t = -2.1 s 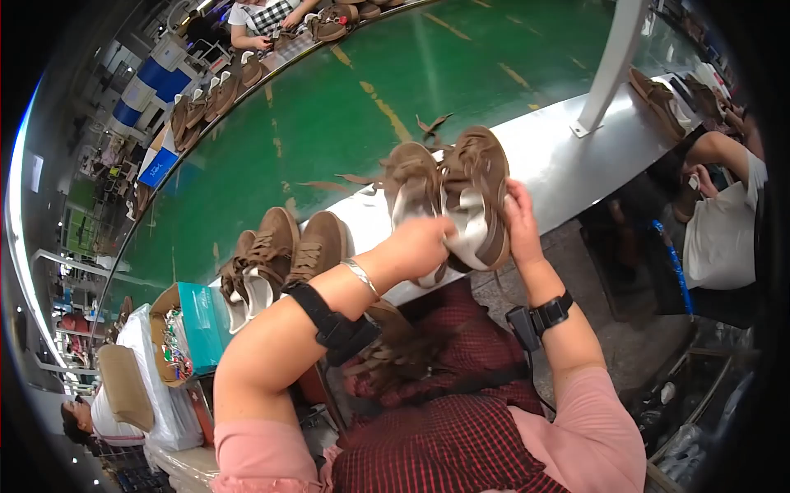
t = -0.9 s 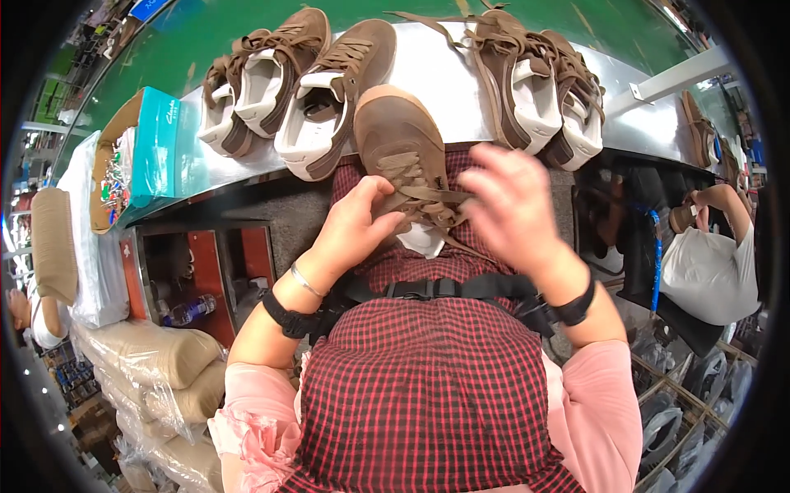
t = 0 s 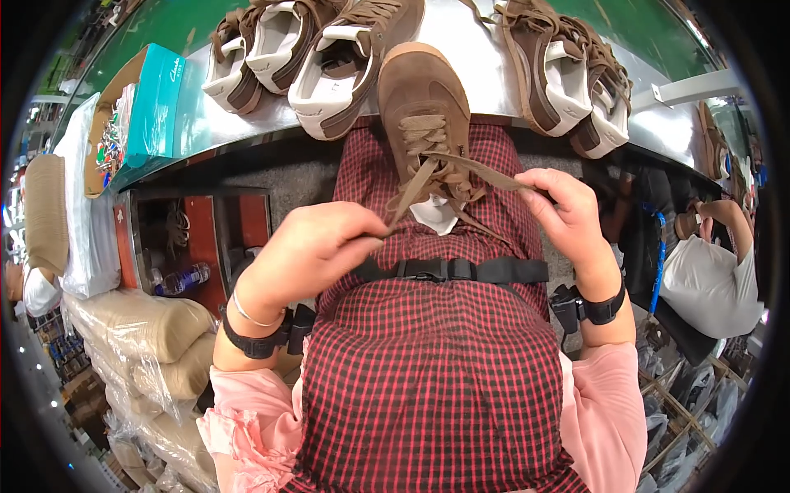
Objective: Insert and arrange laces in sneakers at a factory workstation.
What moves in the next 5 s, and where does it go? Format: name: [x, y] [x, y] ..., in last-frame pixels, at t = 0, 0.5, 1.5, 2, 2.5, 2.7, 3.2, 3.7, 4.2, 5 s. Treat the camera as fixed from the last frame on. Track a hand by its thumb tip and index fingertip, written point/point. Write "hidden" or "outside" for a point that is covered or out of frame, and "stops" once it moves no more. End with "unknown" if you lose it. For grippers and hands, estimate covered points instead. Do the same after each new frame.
flat brown shoelace: [432, 164] [433, 161] [434, 172] [438, 172] [441, 168] [440, 166] [426, 154] [424, 153] [417, 155] [417, 168]
left hand: [373, 242]/[378, 230] [349, 213]/[349, 194] [361, 251]/[367, 235] [402, 268]/[408, 252] [427, 267]/[418, 257] [422, 245]/[408, 237] [409, 210]/[418, 187] [406, 204]/[409, 197] [408, 211]/[416, 205] [404, 198]/[411, 188]
right hand: [524, 193]/[521, 176] [524, 171]/[530, 154] [477, 217]/[471, 202] [429, 286]/[403, 230] [451, 262]/[430, 217] [460, 228]/[452, 229] [441, 156]/[433, 154] [436, 157]/[432, 147] [433, 182]/[423, 176] [445, 197]/[433, 193]

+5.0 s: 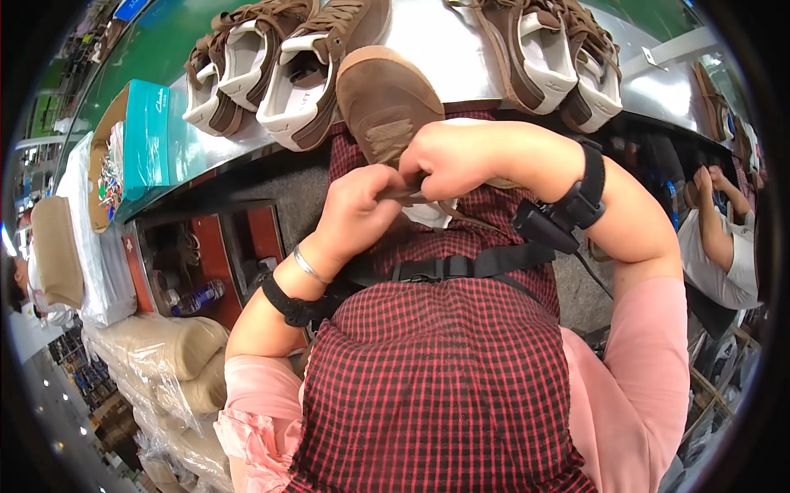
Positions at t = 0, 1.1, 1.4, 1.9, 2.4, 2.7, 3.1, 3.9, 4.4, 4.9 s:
flat brown shoelace: [401, 166] [407, 166] [402, 171] [411, 164] [399, 138] [417, 147] [394, 161] [404, 166] [392, 167] [432, 156]
left hand: [393, 198]/[398, 187] [336, 256]/[325, 256] [320, 320]/[318, 317] [295, 246]/[296, 236] [446, 230]/[461, 180] [181, 331]/[156, 295] unknown
right hand: [433, 192]/[422, 189] [433, 183]/[420, 170] [431, 187]/[417, 164] [443, 184]/[438, 129] [490, 260]/[467, 231] [496, 186]/[487, 149] [441, 182]/[426, 164] [448, 168]/[440, 147] [455, 175]/[452, 169] [453, 177]/[446, 167]

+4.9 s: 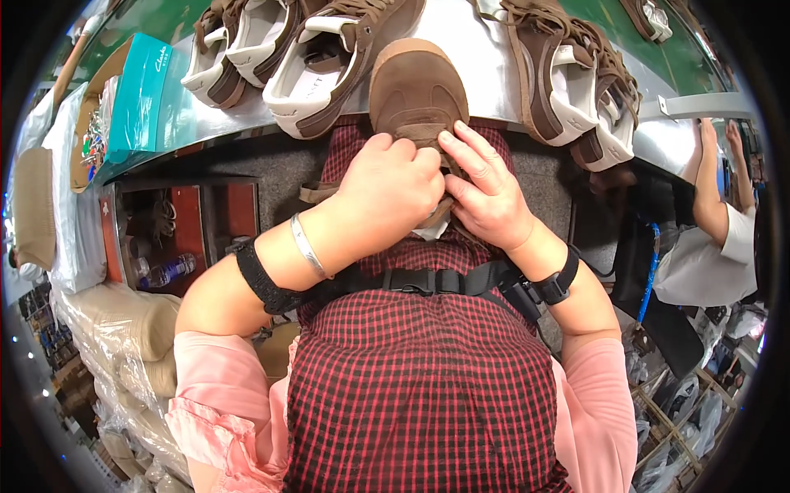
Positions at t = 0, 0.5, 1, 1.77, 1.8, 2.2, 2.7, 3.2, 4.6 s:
brown sneaker with white lining: [420, 129] [426, 128] [425, 131] [426, 131] [426, 130] [424, 132] [424, 134] [431, 134] [432, 144]
flat brown shoelace: [439, 166] [442, 175] [438, 151] [440, 180] [440, 178] [440, 174] [440, 175] [444, 175] [430, 179]
left hand: [418, 189]/[420, 182] [431, 175]/[433, 169] [435, 222]/[438, 174] [429, 177]/[457, 149] [427, 176]/[455, 148] [424, 168]/[445, 154] [424, 176]/[441, 167] [432, 179]/[447, 168] [332, 402]/[319, 380]
right hand: [455, 191]/[451, 180] [457, 189]/[454, 174] [459, 185]/[452, 170] [453, 175]/[450, 156] [453, 176]/[450, 156] [444, 222]/[455, 218] [424, 204]/[444, 205] [435, 203]/[449, 207] [579, 358]/[569, 338]

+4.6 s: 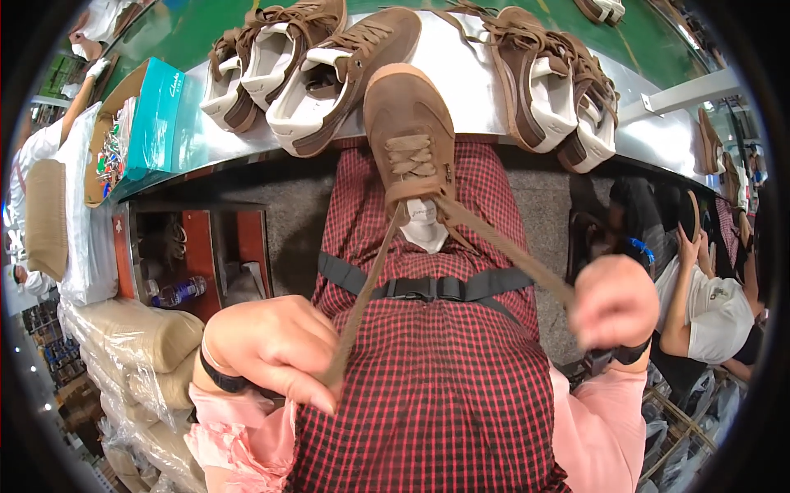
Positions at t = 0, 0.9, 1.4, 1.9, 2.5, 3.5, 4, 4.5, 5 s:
brown sneaker with white lining: [412, 154] [400, 166] [404, 161] [400, 155] [405, 150] [405, 160] stops
flat brown shoelace: [417, 187] [406, 202] [401, 187] [393, 174] [400, 175] [407, 174] [410, 179] [411, 195] [407, 193]
left hand: [342, 394]/[329, 377] [371, 204]/[388, 233] [427, 302]/[429, 295] [431, 260]/[429, 248] [447, 248]/[432, 229] [401, 226]/[406, 222] [395, 206]/[393, 164] [355, 248]/[364, 233] [367, 215]/[355, 212]
right hand: [577, 340]/[564, 322] [441, 301]/[437, 292] [428, 210]/[430, 203] [412, 207]/[406, 191] [426, 212]/[431, 204] [435, 200]/[417, 177] [437, 209]/[428, 197] [476, 244]/[477, 235] [457, 199]/[459, 206]

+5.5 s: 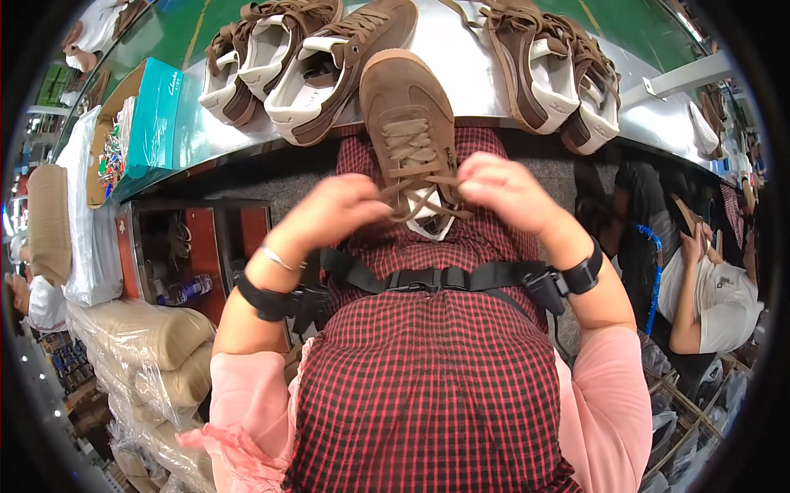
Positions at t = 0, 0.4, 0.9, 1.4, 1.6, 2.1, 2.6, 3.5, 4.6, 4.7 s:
brown sneaker with white lining: [411, 141] [414, 140] [407, 143] [397, 147] [404, 144] [399, 143] [411, 141] [427, 137] stops
flat brown shoelace: [416, 176] [420, 173] [415, 177] [396, 181] [408, 176] [405, 180] [417, 178] [428, 171] [430, 177] [433, 185]
left hand: [380, 209]/[369, 207] [362, 205]/[355, 179] [378, 226]/[373, 215] [359, 220]/[347, 216] [380, 226]/[362, 220] [343, 230]/[328, 226] [334, 166]/[312, 180] [245, 189]/[239, 208] [350, 133]/[383, 160] [376, 171]/[397, 197]
right hand: [469, 189]/[470, 193] [479, 205]/[494, 185] [500, 201]/[517, 203] [501, 196]/[509, 200] [512, 200]/[530, 202] [520, 182]/[527, 185] [519, 198]/[525, 194] [574, 179]/[571, 191] [451, 256]/[447, 244] [463, 269]/[460, 255]

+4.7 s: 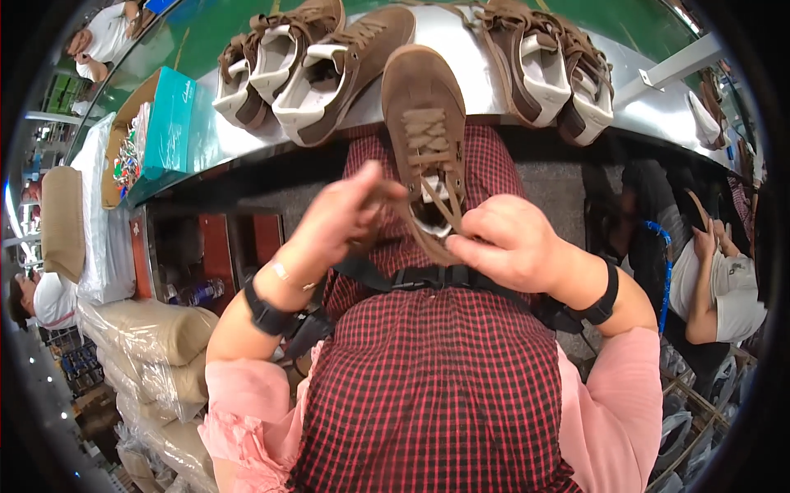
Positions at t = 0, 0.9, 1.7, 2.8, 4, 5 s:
brown sneaker with white lining: [425, 137] [426, 134] [448, 62] [453, 70] [442, 76] [449, 74]
flat brown shoelace: [432, 176] [424, 134] [445, 46] [452, 43] [436, 52] [436, 52]
left hand: [379, 166]/[400, 191] [438, 233]/[439, 224] [475, 151]/[453, 126] [437, 70]/[444, 59] [423, 124]/[413, 117] [453, 74]/[449, 68]
right hand: [464, 257]/[460, 243] [441, 200]/[436, 192] [456, 76]/[460, 62] [469, 74]/[460, 42] [460, 81]/[460, 49] [467, 101]/[475, 59]

